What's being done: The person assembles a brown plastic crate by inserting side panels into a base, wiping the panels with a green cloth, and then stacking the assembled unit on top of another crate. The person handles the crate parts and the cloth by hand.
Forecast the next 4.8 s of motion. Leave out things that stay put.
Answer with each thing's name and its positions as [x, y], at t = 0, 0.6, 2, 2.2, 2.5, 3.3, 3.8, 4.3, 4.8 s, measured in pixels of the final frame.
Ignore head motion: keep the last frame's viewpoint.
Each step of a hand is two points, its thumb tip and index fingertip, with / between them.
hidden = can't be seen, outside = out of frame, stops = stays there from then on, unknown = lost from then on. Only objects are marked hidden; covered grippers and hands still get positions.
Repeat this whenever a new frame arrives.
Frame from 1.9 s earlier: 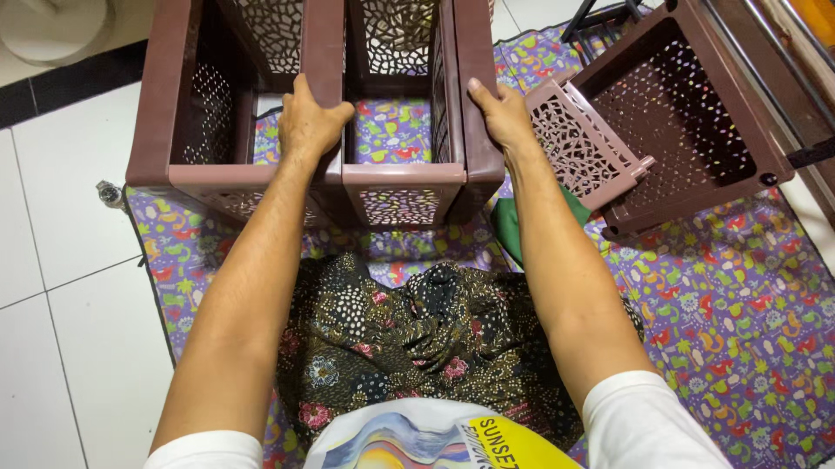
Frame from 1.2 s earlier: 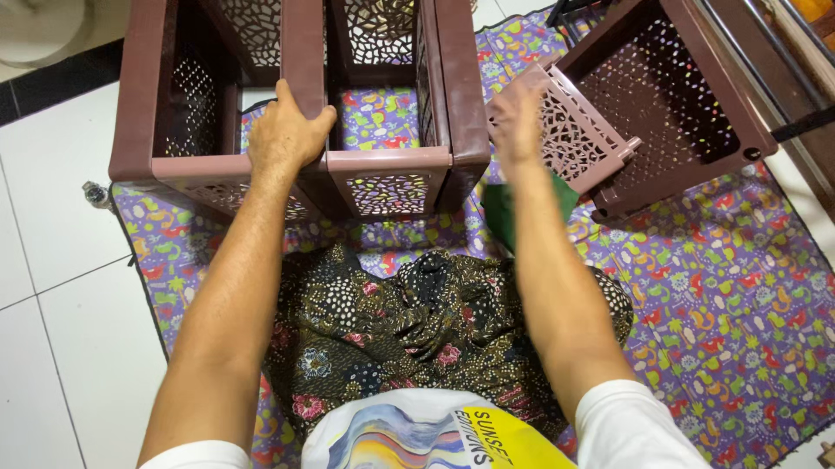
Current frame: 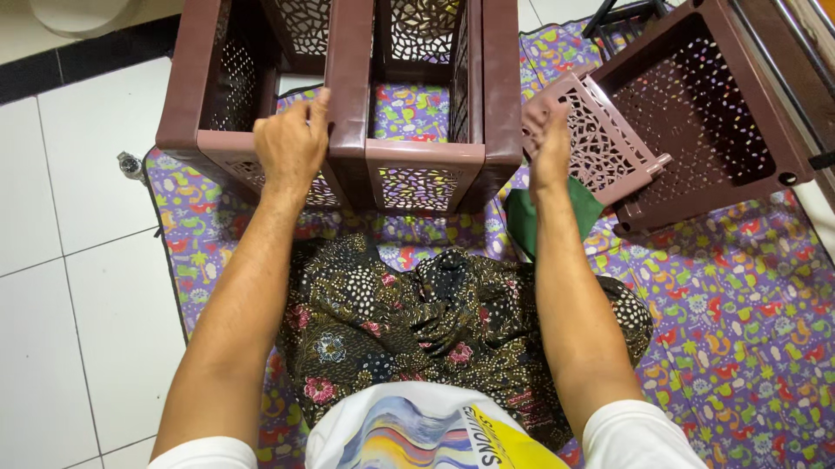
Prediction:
brown two-tier plastic crate with pink lattice panels: [347, 78] [341, 76] [319, 101] [334, 84] [346, 66] [343, 63] [358, 51] [358, 29] [354, 26]
left hand: [323, 91]/[309, 119] [299, 82]/[306, 112] unknown
right hand: [570, 109]/[544, 97] [554, 85]/[531, 76] [543, 42]/[521, 33] [539, 13]/[518, 17] [539, 23]/[536, 12] [550, 62]/[519, 75] [552, 27]/[537, 66] [538, 45]/[527, 44] [553, 24]/[556, 22]

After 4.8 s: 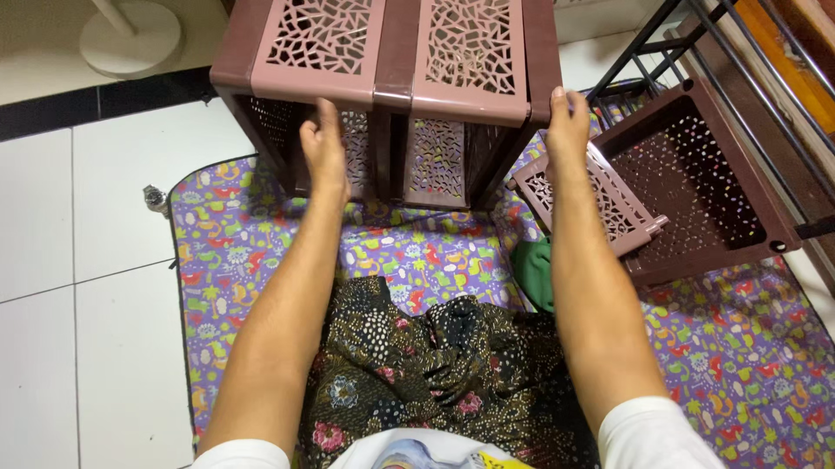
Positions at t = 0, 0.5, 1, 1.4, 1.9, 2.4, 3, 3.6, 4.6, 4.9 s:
brown two-tier plastic crate with pink lattice panels: [391, 78] [406, 70] [404, 75] [405, 74] [399, 74] [368, 87] [374, 93] [369, 97] [373, 97] [379, 96]
left hand: [322, 104]/[316, 114] [345, 77]/[347, 79] [355, 87]/[360, 85] [346, 85]/[354, 82] [298, 77]/[311, 90] [336, 82]/[319, 87] [392, 74]/[361, 65] [416, 106]/[387, 72] [385, 158]/[393, 94] [385, 156]/[393, 93]
right hand: [569, 90]/[570, 88] [513, 78]/[495, 73] [492, 87]/[485, 80] [506, 84]/[482, 81] [623, 99]/[597, 98] [547, 118]/[534, 108] [580, 122]/[553, 112] [559, 102]/[549, 96] [601, 109]/[580, 95] [631, 105]/[607, 93]

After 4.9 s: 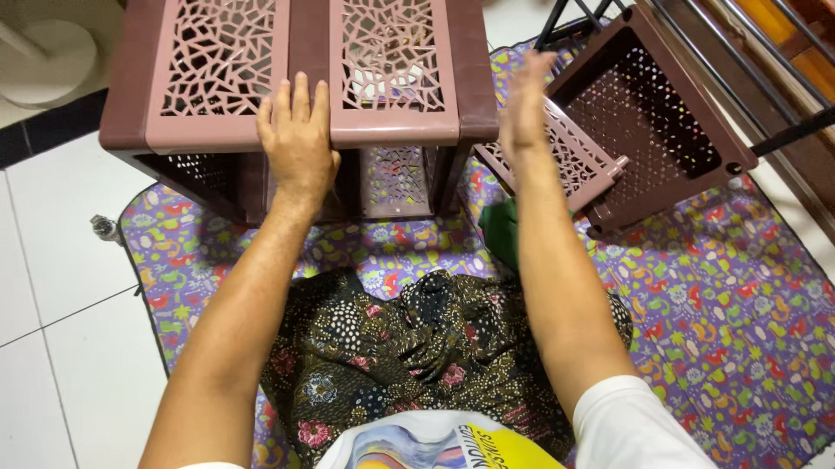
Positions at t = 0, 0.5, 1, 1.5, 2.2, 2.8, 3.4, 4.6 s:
brown two-tier plastic crate with pink lattice panels: [309, 91] [309, 93] [313, 94] [306, 122] [314, 109] [317, 110] [316, 112] [318, 121]
left hand: [330, 152]/[322, 86] [324, 146]/[323, 89] [339, 165]/[317, 161] [324, 102]/[308, 99] [331, 143]/[298, 123] [334, 128]/[303, 117] [331, 127]/[301, 116] [334, 172]/[307, 143]
right hand: [559, 60]/[541, 51] [511, 83]/[485, 74] [439, 174]/[450, 151] [459, 86]/[465, 70] [450, 125]/[469, 107] [546, 102]/[507, 101] [562, 105]/[537, 97] [418, 152]/[425, 134]

